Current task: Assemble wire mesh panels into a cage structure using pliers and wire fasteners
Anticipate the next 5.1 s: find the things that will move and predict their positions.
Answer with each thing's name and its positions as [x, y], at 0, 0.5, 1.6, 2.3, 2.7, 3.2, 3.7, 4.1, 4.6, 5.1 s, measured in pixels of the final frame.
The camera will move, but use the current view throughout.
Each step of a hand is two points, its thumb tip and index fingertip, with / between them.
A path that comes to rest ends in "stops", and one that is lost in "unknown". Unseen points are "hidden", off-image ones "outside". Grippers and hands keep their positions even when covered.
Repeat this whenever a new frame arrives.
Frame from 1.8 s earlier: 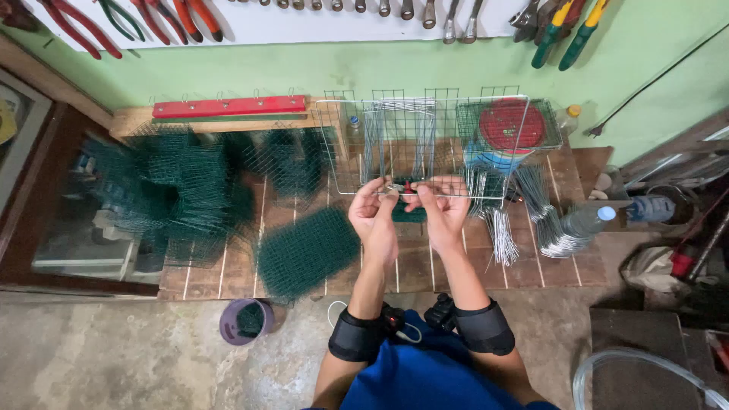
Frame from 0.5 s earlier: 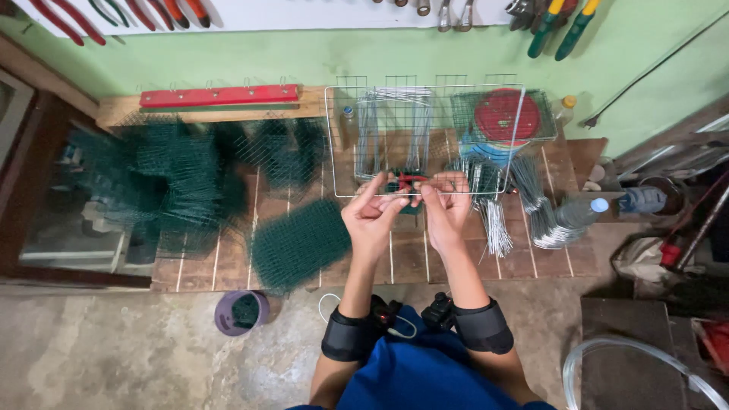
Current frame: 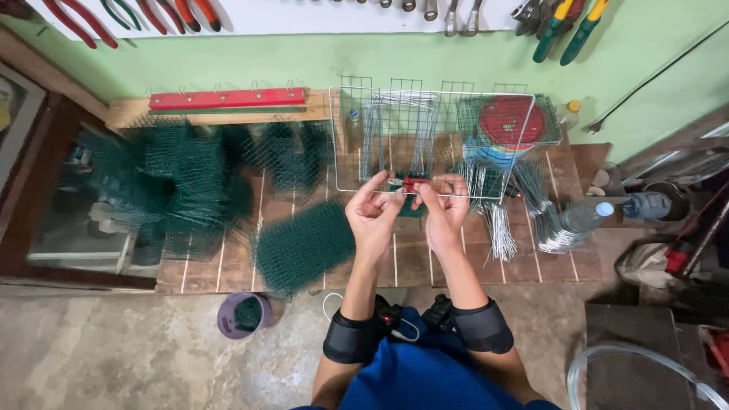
wire mesh panel with rectangular metal frame: [426, 142] [406, 149] [394, 146] [365, 138] [358, 152] [361, 159] [376, 149] [376, 147] [362, 144] [354, 150]
left hand: [400, 199]/[386, 173] [383, 199]/[371, 182] [367, 196]/[354, 178] [350, 202]/[339, 167] [328, 201]/[328, 184] [334, 210]/[331, 190] [350, 207]/[344, 180] [350, 203]/[345, 177] [340, 203]/[334, 175] [343, 216]/[335, 178]
right hand: [424, 187]/[438, 178] [406, 191]/[419, 183] [390, 189]/[404, 179] [374, 182]/[381, 178] [360, 197]/[369, 191] [365, 205]/[374, 202] [380, 195]/[387, 190] [380, 192]/[386, 189] [386, 191]/[377, 183] [378, 197]/[370, 190]

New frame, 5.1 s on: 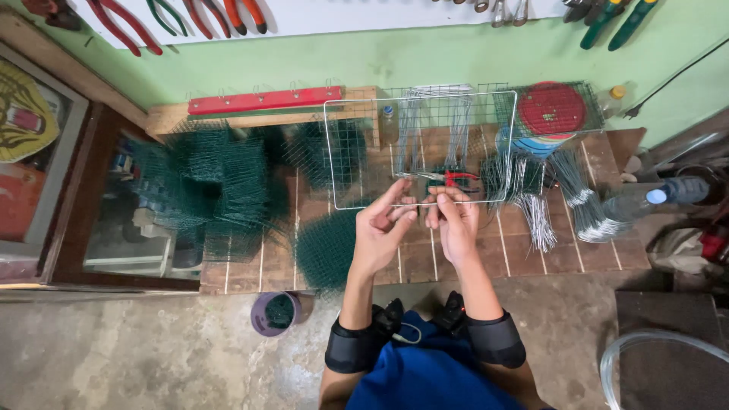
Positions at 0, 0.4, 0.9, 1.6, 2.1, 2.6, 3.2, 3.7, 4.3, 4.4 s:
wire mesh panel with rectangular metal frame: [420, 150] [416, 152] [412, 155] [412, 157] [412, 156] [405, 150] [399, 151] [390, 157] stops
left hand: [412, 216]/[403, 179] [403, 209]/[391, 180] [401, 207]/[390, 179] [397, 211]/[387, 183] [401, 212]/[394, 187] [410, 214]/[386, 175] [396, 205]/[379, 179] [389, 207]/[373, 182] [392, 214]/[384, 185] [391, 213]/[382, 184]
right hand: [442, 196]/[433, 189] [434, 202]/[426, 193] [430, 202]/[422, 194] [427, 206]/[421, 196] [428, 204]/[425, 194] [428, 202]/[433, 187] [413, 205]/[422, 189] [405, 214]/[406, 191] [405, 220]/[404, 206] [407, 220]/[403, 204]

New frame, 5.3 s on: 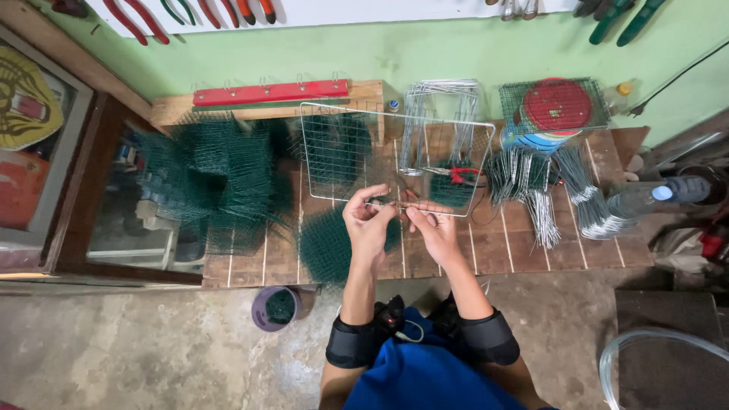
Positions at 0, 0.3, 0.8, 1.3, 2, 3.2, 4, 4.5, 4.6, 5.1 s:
wire mesh panel with rectangular metal frame: [394, 159] [395, 157] [399, 153] [399, 153] [414, 162] [391, 152] [396, 156] [393, 161] [394, 165] [386, 154]
left hand: [393, 206]/[386, 186] [398, 207]/[384, 175] [404, 207]/[393, 176] [411, 203]/[401, 180] [419, 207]/[416, 188] [408, 201]/[389, 180] [422, 206]/[409, 189] [420, 203]/[408, 197] [422, 204]/[411, 198] [416, 199]/[406, 186]
right hand: [411, 212]/[406, 207] [415, 207]/[406, 201] [416, 207]/[416, 201] [424, 200]/[422, 203] [431, 203]/[434, 204] [423, 210]/[419, 203] [433, 202]/[432, 198] [434, 201]/[429, 196] stops

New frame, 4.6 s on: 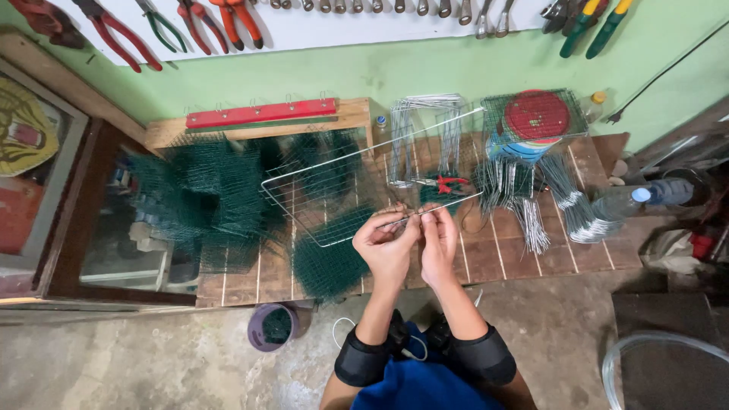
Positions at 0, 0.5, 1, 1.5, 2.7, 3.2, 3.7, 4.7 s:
wire mesh panel with rectangular metal frame: [385, 181] [376, 171] [375, 169] [376, 176] [372, 173] [366, 171] [385, 158] [411, 159]
left hand: [414, 219]/[403, 213] [408, 214]/[397, 201] [407, 213]/[398, 196] [410, 216]/[402, 201] [404, 216]/[395, 197] [405, 210]/[397, 196] [431, 196]/[421, 206] [457, 201]/[442, 197]
right hand: [427, 216]/[422, 210] [429, 211]/[417, 210] [428, 211]/[420, 212] [429, 206]/[425, 212] [425, 219]/[427, 208] [424, 216]/[423, 208] [446, 193]/[458, 171] [472, 205]/[486, 180]

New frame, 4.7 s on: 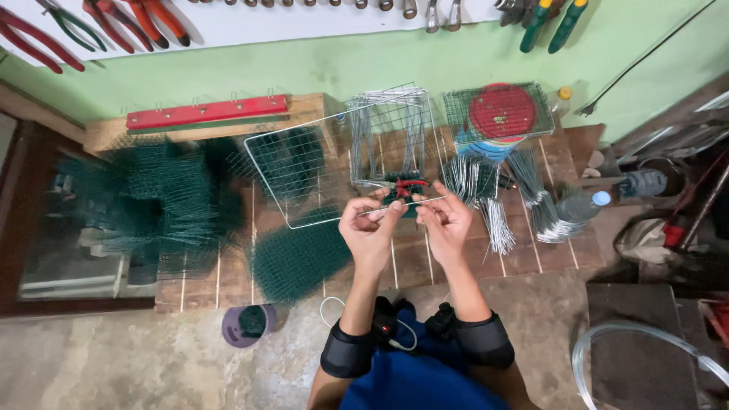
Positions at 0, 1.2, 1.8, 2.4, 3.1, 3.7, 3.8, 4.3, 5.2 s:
wire mesh panel with rectangular metal frame: [352, 163] [369, 162] [374, 156] [370, 159] [345, 163] [361, 159] [362, 161] [365, 163] [370, 158]
left hand: [396, 207]/[381, 203] [409, 206]/[400, 200] [411, 206]/[401, 189] [411, 210]/[408, 194] [404, 207]/[391, 186] [417, 211]/[412, 193] [423, 213]/[420, 196] [425, 213]/[421, 194] [434, 225]/[426, 192]
right hand: [421, 207]/[435, 181] [432, 202]/[445, 190] [436, 206]/[436, 193] [432, 209]/[435, 207] [417, 219]/[437, 174] [436, 216]/[447, 186] [440, 214]/[453, 188] [445, 214]/[456, 191] [446, 216]/[446, 193]

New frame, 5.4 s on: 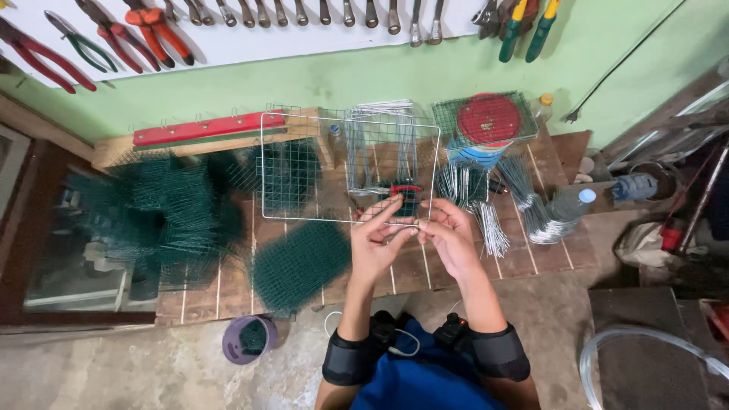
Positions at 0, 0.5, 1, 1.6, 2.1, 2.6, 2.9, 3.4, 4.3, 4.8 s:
wire mesh panel with rectangular metal frame: [349, 169] [340, 174] [339, 174] [336, 172] [346, 169] [342, 174] [381, 172] [425, 152] [429, 128] [429, 131]
left hand: [412, 232]/[402, 199] [406, 235]/[394, 204] [402, 231]/[395, 208] [397, 227]/[391, 206] [397, 228]/[391, 198] [395, 234]/[388, 203] [385, 253]/[405, 225] [387, 233]/[383, 203] [375, 219]/[369, 199] [376, 220]/[372, 202]
right hand: [424, 223]/[423, 202] [416, 226]/[414, 209] [415, 225]/[412, 213] [411, 226]/[410, 212] [416, 224]/[414, 209] [407, 234]/[407, 219] [444, 212]/[435, 204] [449, 206]/[444, 192] [440, 208]/[439, 191] [442, 208]/[440, 192]

